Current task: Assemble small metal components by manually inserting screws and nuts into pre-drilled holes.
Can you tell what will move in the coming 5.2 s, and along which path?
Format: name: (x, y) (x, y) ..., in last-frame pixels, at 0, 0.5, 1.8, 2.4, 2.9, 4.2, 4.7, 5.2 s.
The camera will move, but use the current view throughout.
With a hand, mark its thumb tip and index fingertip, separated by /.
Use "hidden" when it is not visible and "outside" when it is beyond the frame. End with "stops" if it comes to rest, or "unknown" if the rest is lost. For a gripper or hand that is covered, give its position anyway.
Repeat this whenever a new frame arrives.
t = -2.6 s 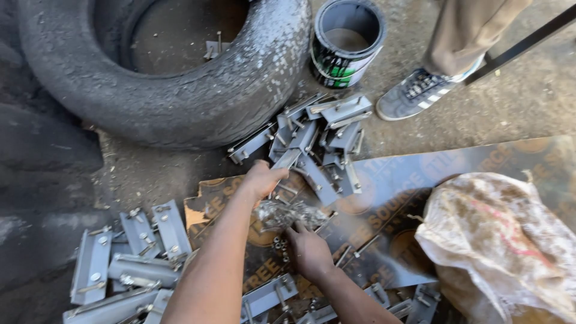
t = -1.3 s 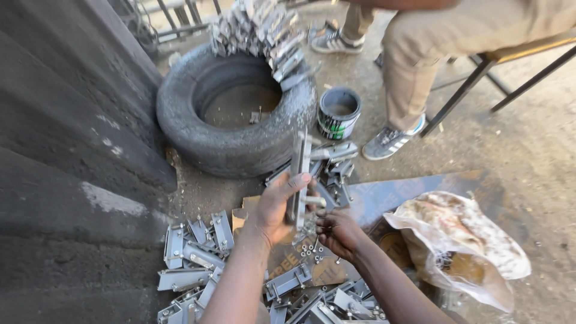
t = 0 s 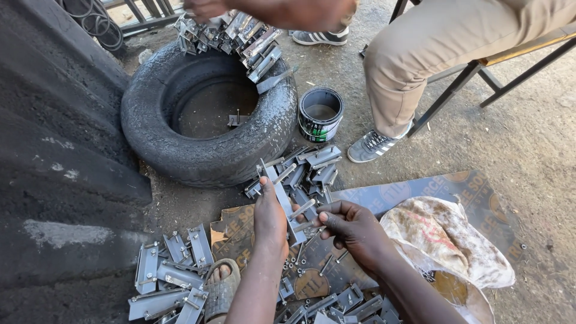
gray metal bracket with threaded studs: (283, 202) (278, 215) (277, 239) (277, 237) (278, 238) (271, 237) (270, 237) (276, 237)
long thin screw: (310, 224) (304, 233) (304, 255) (300, 255) hidden (296, 254) (297, 255) (299, 261)
left hand: (259, 177)/(280, 185) (252, 190)/(277, 197) (258, 213)/(274, 223) (259, 210)/(276, 220) (259, 212)/(277, 222) (247, 210)/(272, 221) (247, 210)/(266, 222) (254, 209)/(275, 222)
right hand: (320, 216)/(317, 215) (313, 235)/(313, 234) (307, 259)/(308, 264) (305, 253)/(307, 272) (304, 247)/(300, 266) (303, 256)/(298, 247) (306, 256)/(305, 247) (304, 262)/(302, 250)

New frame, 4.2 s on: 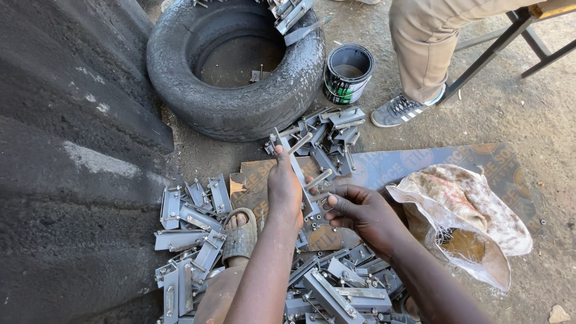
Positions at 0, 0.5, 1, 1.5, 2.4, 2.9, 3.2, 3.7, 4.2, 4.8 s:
gray metal bracket with threaded studs: (298, 177) (297, 178) (304, 177) (306, 179) (305, 176) (306, 179) (310, 176) (301, 176) (312, 168) (312, 156)
left hand: (278, 147)/(299, 165) (278, 146)/(293, 165) (286, 144)/(302, 165) (293, 146)/(302, 165) (290, 143)/(310, 167) (292, 148)/(311, 171) (293, 147)/(320, 168) (283, 145)/(307, 157) (298, 138)/(321, 159) (296, 128)/(322, 154)
right hand: (328, 199)/(322, 192) (331, 198)/(330, 192) (329, 203)/(327, 193) (331, 200)/(329, 205) (326, 202)/(322, 198) (323, 208)/(329, 213) (330, 201)/(339, 225) (331, 201)/(321, 195) (336, 187)/(336, 220) (333, 183)/(322, 182)

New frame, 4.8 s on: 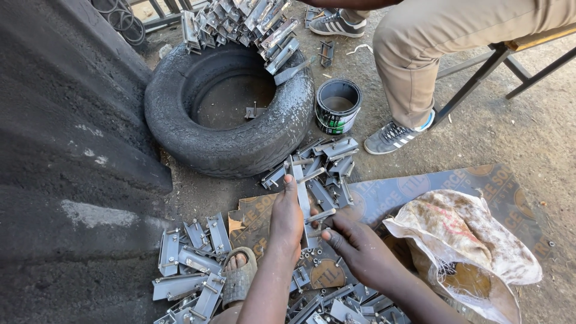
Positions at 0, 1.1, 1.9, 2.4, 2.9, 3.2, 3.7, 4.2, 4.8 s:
gray metal bracket with threaded studs: (301, 202) (308, 203) (304, 203) (306, 197) (312, 197) stops
left hand: (285, 175)/(312, 199) (292, 181)/(315, 194) (286, 177)/(307, 185) (299, 178)/(315, 193) (307, 179)/(320, 192) (320, 180)/(329, 193) (304, 176)/(320, 187) (298, 171)/(322, 191) (301, 169)/(323, 177)
right hand: (323, 231)/(314, 227) (327, 224)/(343, 261) (321, 239)/(306, 222) (322, 234)/(330, 264) (327, 232)/(326, 252) (323, 236)/(325, 262) (328, 237)/(328, 258) (325, 243)/(319, 210) (327, 236)/(318, 228)

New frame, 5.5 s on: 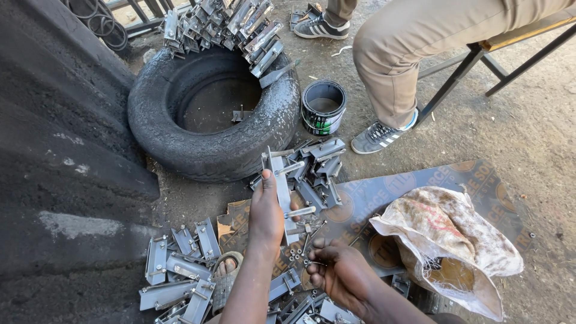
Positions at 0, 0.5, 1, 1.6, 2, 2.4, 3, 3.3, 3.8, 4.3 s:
left hand: (264, 172)/(281, 173) (274, 176)/(287, 184) (277, 177)/(290, 190) (279, 178)/(286, 196) (289, 179)/(286, 188) (289, 179)/(283, 185) (282, 177)/(278, 184) (284, 177)/(282, 186) (288, 176)/(285, 183) (282, 176)/(286, 190)
right hand: (318, 253)/(316, 244) (336, 200)/(318, 212) (322, 209)/(319, 213) (317, 223)/(314, 211) (317, 219)/(328, 230) (321, 219)/(324, 226) (318, 216)/(317, 210) (320, 221)/(320, 215) (321, 207)/(328, 228) (317, 216)/(326, 223)

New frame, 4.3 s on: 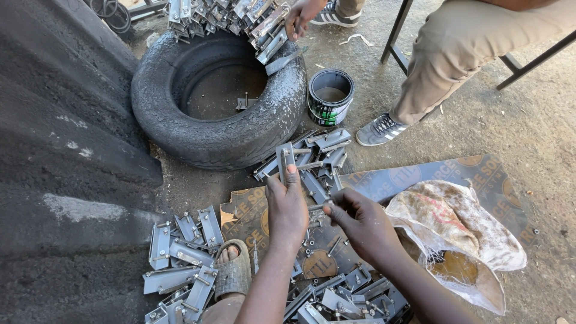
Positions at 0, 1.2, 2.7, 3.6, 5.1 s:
gray metal bracket with threaded studs: (290, 184) (293, 185) (322, 204) stops
steel hex nut: (328, 206) (333, 206) (355, 223) stops
left hand: (288, 165)/(292, 180) (289, 165)/(288, 177) (328, 176)/(318, 189) (325, 174)/(312, 187) (328, 173)/(316, 185)
right hand: (323, 206)/(332, 214) (324, 215)/(336, 184) (359, 176)/(363, 175) (352, 183)/(355, 179) (367, 170)/(356, 198)

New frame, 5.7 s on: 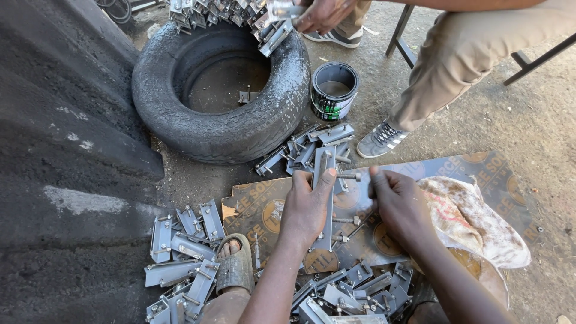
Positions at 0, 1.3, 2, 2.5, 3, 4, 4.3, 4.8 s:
gray metal bracket with threaded studs: (324, 197) (289, 183) (312, 191) (314, 196) (310, 216) (326, 208) (343, 202) (342, 190)
long thin screw: (339, 238) hidden (340, 206) (344, 211) (338, 241) (343, 250) (363, 241) (364, 229)
steel hex nut: (356, 221) (320, 203) (344, 182) (346, 187) (344, 214) (361, 231) hidden hidden
steel hex nut: (358, 177) (300, 153) (315, 153) (315, 163) (316, 175) (355, 183) (379, 199) (377, 184)
left hand: (330, 167)/(321, 181) (282, 157)/(282, 174) (283, 155)/(296, 164) (291, 174)/(304, 179) (281, 190)/(304, 194) (315, 180)/(328, 198) (343, 185)/(350, 202) (341, 174)/(348, 191)
right hand: (372, 164)/(369, 198) (326, 206)/(325, 196) (297, 41)/(293, 59) (264, 60)/(256, 60) (314, 170)/(312, 164) (384, 195)/(384, 188) (389, 181)/(398, 183) (378, 173)/(374, 167)

